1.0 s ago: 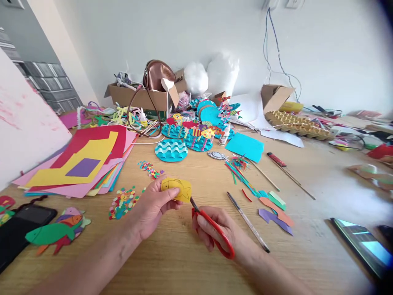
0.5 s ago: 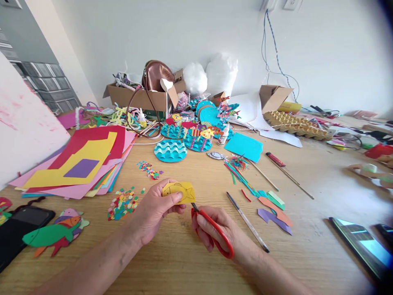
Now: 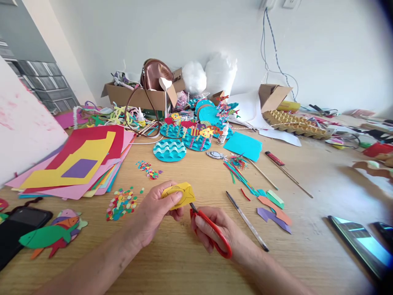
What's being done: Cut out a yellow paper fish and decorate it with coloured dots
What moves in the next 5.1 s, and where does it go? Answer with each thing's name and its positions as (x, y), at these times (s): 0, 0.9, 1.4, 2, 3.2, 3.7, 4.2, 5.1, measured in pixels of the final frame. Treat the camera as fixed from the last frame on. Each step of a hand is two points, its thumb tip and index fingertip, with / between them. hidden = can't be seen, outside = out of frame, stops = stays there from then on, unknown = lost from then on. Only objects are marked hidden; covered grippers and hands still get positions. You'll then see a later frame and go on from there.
yellow paper with fish outline: (181, 194) (181, 195) (182, 195) (182, 196) (180, 200) (181, 202) (181, 202) (180, 206)
left hand: (184, 192)/(185, 198) (186, 194)/(187, 200) (187, 194)/(187, 201) (184, 193)/(186, 198) (185, 196)/(182, 205) (185, 198)/(185, 207) (185, 198)/(185, 206) (183, 202)/(181, 209)
right hand: (194, 216)/(199, 235) (192, 215)/(199, 234) (191, 215)/(200, 234) (192, 216)/(203, 236) (191, 219)/(204, 237) (189, 221)/(202, 236) (190, 222)/(203, 237) (192, 227)/(208, 239)

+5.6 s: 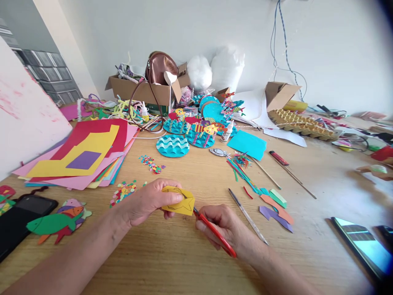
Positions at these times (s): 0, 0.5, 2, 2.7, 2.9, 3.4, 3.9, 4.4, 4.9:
yellow paper with fish outline: (182, 202) (180, 203) (189, 199) (190, 199) (190, 200) (190, 200) (190, 201) (189, 202) (187, 204)
left hand: (185, 198)/(183, 205) (184, 200)/(183, 207) (191, 192)/(189, 203) (193, 193)/(190, 204) (194, 193)/(191, 205) (195, 193)/(189, 205) (194, 194)/(191, 204) (192, 196)/(189, 205) (191, 196)/(188, 205)
right hand: (194, 223)/(211, 236) (193, 223)/(211, 236) (196, 211)/(204, 232) (195, 211)/(200, 232) (193, 214)/(198, 231) (192, 215)/(201, 232) (192, 215)/(204, 234) (191, 216)/(206, 234) (191, 220)/(209, 233)

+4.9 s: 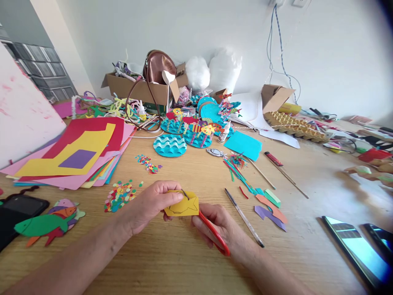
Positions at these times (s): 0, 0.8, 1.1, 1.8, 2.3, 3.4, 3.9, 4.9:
left hand: (187, 196)/(185, 205) (186, 197)/(178, 207) stops

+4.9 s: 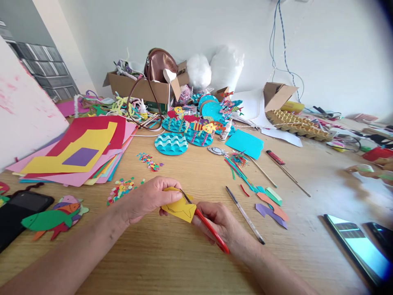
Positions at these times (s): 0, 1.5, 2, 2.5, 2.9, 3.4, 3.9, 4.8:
yellow paper with fish outline: (180, 206) (177, 208) (172, 200) (185, 215) (190, 192) (188, 192) (172, 181) (173, 185)
red-handled scissors: (204, 220) (203, 222) (204, 217) (210, 191) (218, 179) (215, 182) (199, 210) (197, 213)
left hand: (184, 196)/(178, 204) (184, 198)/(176, 204) (179, 194)/(172, 198) (191, 211)/(194, 188) (201, 188)/(198, 182) (201, 193)/(198, 191) (181, 178)/(177, 182) (183, 181)/(183, 186)
right hand: (187, 219)/(203, 229) (190, 218)/(204, 229) (190, 216)/(202, 232) (194, 205)/(197, 197) (202, 188)/(205, 180) (198, 190)/(203, 182) (189, 204)/(197, 219) (184, 206)/(193, 222)

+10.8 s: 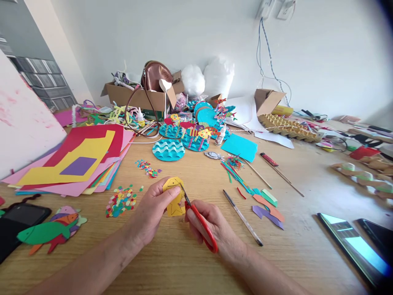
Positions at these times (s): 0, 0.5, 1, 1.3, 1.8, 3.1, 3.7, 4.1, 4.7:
right hand: (183, 208)/(187, 227) (183, 210)/(190, 226) (183, 210)/(192, 226) stops

